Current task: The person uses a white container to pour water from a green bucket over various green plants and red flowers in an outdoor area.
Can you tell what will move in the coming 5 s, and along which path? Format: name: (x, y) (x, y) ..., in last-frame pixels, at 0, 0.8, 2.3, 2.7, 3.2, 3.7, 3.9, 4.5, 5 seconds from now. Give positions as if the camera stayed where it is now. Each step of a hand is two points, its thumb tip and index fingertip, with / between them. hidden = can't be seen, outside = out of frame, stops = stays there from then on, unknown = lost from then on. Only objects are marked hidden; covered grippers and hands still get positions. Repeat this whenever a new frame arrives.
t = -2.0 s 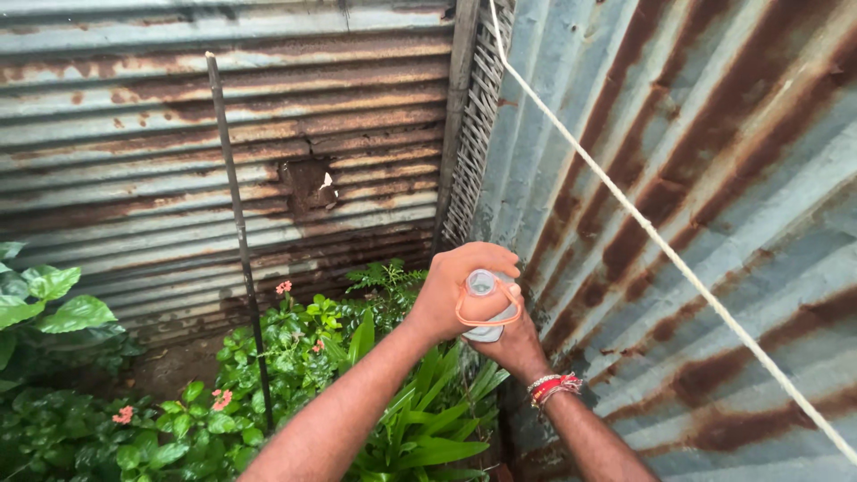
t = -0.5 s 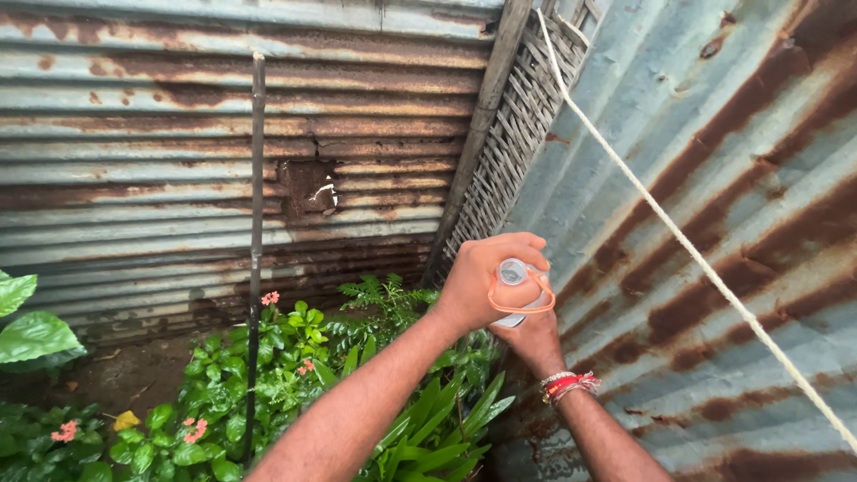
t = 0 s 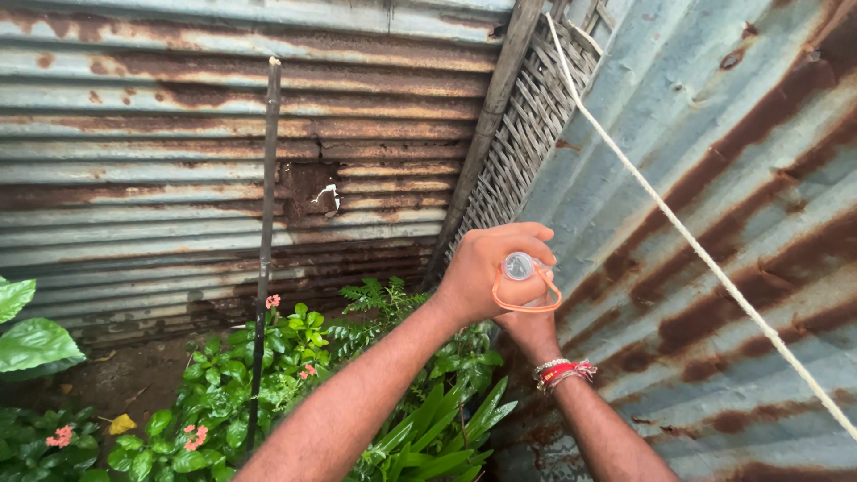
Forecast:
clear plastic bottle with red label and orange handle: (518, 278) (475, 259) (437, 271) (466, 294) (475, 305) (448, 318) (440, 322) (372, 332) (301, 368)
left hand: (544, 278)/(544, 259) (490, 256)/(491, 239) (447, 268)/(447, 251) (484, 278)/(486, 262) (497, 286)/(499, 274) (464, 302)/(465, 288) (459, 309)/(458, 296) (380, 312)/(355, 299) (290, 339)/(283, 323)
right hand: (481, 299)/(502, 267) (440, 280)/(461, 248) (408, 290)/(424, 263) (433, 331)/(468, 276) (438, 332)/(488, 287) (422, 347)/(463, 298) (412, 353)/(449, 306) (351, 365)/(386, 317) (276, 417)/(318, 340)

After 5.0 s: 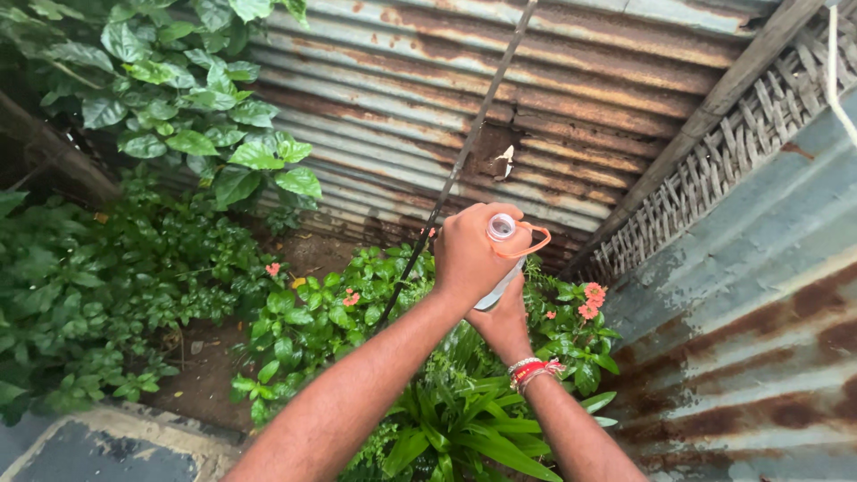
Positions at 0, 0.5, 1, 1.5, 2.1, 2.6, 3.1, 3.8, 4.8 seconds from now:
clear plastic bottle with red label and orange handle: (498, 265) (468, 281) (418, 287) (380, 282) (390, 271) (417, 280) (427, 276) (439, 279) (432, 283)
left hand: (523, 227)/(515, 215) (485, 250)/(480, 234) (417, 257)/(415, 240) (373, 249)/(370, 232) (410, 244)/(395, 225) (413, 271)/(434, 236) (407, 204)/(441, 230) (438, 262)/(444, 240) (425, 268)/(425, 263)
right hand: (453, 301)/(501, 256) (432, 309)/(482, 269) (393, 310)/(437, 269) (359, 310)/(399, 263) (370, 303)/(410, 261) (405, 312)/(450, 266) (413, 309)/(457, 266) (426, 314)/(466, 267) (428, 310)/(458, 273)

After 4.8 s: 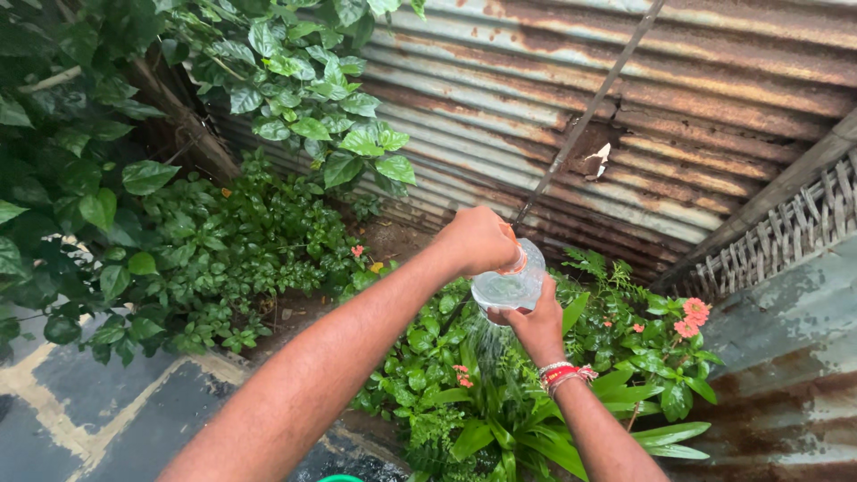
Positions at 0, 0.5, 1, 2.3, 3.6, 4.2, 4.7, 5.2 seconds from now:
clear plastic bottle with red label and orange handle: (509, 280) (506, 282) (511, 283) (558, 329) (628, 362) (627, 370) (647, 380) (663, 389)
left hand: (509, 262)/(508, 258) (507, 259)/(507, 254) (507, 256)/(506, 251) (536, 327)/(558, 308) (604, 363)/(628, 338) (603, 371)/(631, 350) (622, 380)/(648, 359) (642, 392)/(666, 371)
right hand: (498, 307)/(533, 273) (497, 308)/(531, 275) (501, 320)/(558, 274) (588, 323)/(565, 306) (652, 363)/(630, 342) (652, 374)/(632, 352) (668, 383)/(649, 360) (685, 392)/(662, 368)

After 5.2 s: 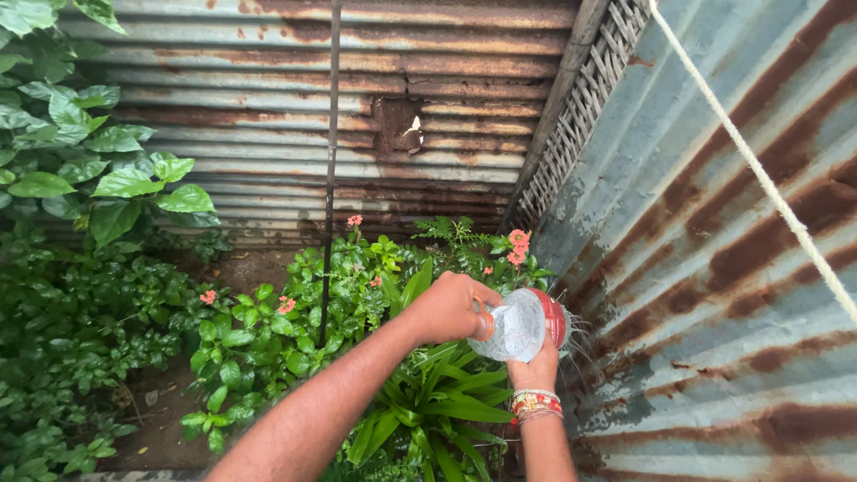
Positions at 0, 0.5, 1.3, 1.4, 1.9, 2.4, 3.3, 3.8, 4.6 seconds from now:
clear plastic bottle with red label and orange handle: (518, 325) (498, 321) (450, 318) (446, 320) (448, 329) (453, 338) (432, 344) (419, 348) (365, 352)
left hand: (480, 333)/(499, 308) (461, 334)/(481, 306) (401, 334)/(420, 308) (396, 335)/(415, 311) (398, 343)/(421, 316) (389, 357)/(423, 329) (358, 359)/(394, 334) (340, 369)/(375, 341) (284, 380)/(319, 347)
right hand: (548, 322)/(529, 307) (526, 317)/(508, 304) (483, 311)/(464, 299) (479, 312)/(462, 301) (484, 315)/(465, 305) (505, 318)/(481, 305) (487, 329)/(468, 313) (472, 327)/(457, 313) (419, 329)/(410, 317)

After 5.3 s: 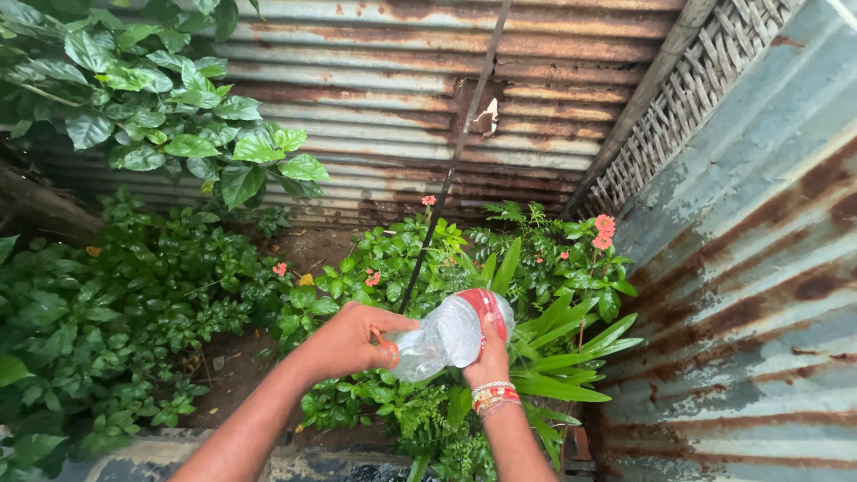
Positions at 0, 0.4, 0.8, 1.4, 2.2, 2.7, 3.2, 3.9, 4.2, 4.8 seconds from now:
clear plastic bottle with red label and orange handle: (450, 333) (431, 333) (418, 329) (396, 330) (409, 303) (423, 306) (426, 306) (438, 305) (435, 306) (424, 297)
left hand: (388, 360)/(418, 327) (369, 360)/(396, 329) (353, 355)/(381, 323) (342, 344)/(367, 321) (340, 306)/(351, 288) (357, 316)/(370, 299) (362, 318)/(372, 299) (363, 307)/(375, 288) (358, 307)/(369, 290) (352, 308)/(363, 290)
right hand: (489, 314)/(477, 305) (473, 312)/(458, 301) (461, 308)/(446, 297) (436, 309)/(421, 299) (485, 301)/(449, 275) (474, 298)/(456, 280) (473, 300)/(455, 283) (515, 318)/(484, 282) (496, 305)/(474, 283) (480, 290)/(467, 273)

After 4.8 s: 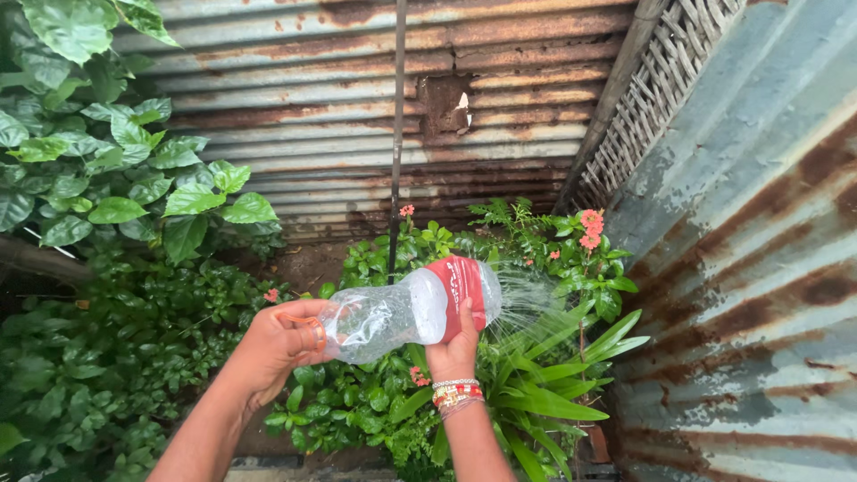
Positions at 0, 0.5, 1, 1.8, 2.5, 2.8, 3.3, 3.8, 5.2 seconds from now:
clear plastic bottle with red label and orange handle: (408, 312) (401, 311) (390, 307) (374, 320) (343, 309) (321, 294) (290, 299) (283, 306) (242, 325)
left hand: (327, 333)/(341, 312) (321, 335)/(333, 310) (307, 327)/(317, 306) (290, 332)/(304, 311) (252, 332)/(268, 305) (225, 327)/(242, 300) (200, 324)/(219, 301) (194, 330)/(213, 307) (152, 343)/(181, 320)
right hand: (469, 297)/(456, 280) (460, 298)/(441, 282) (483, 310)/(443, 281) (421, 328)/(417, 281) (395, 304)/(386, 275) (363, 289)/(359, 260) (339, 294)/(327, 268) (330, 300)/(317, 275) (295, 350)/(270, 278)

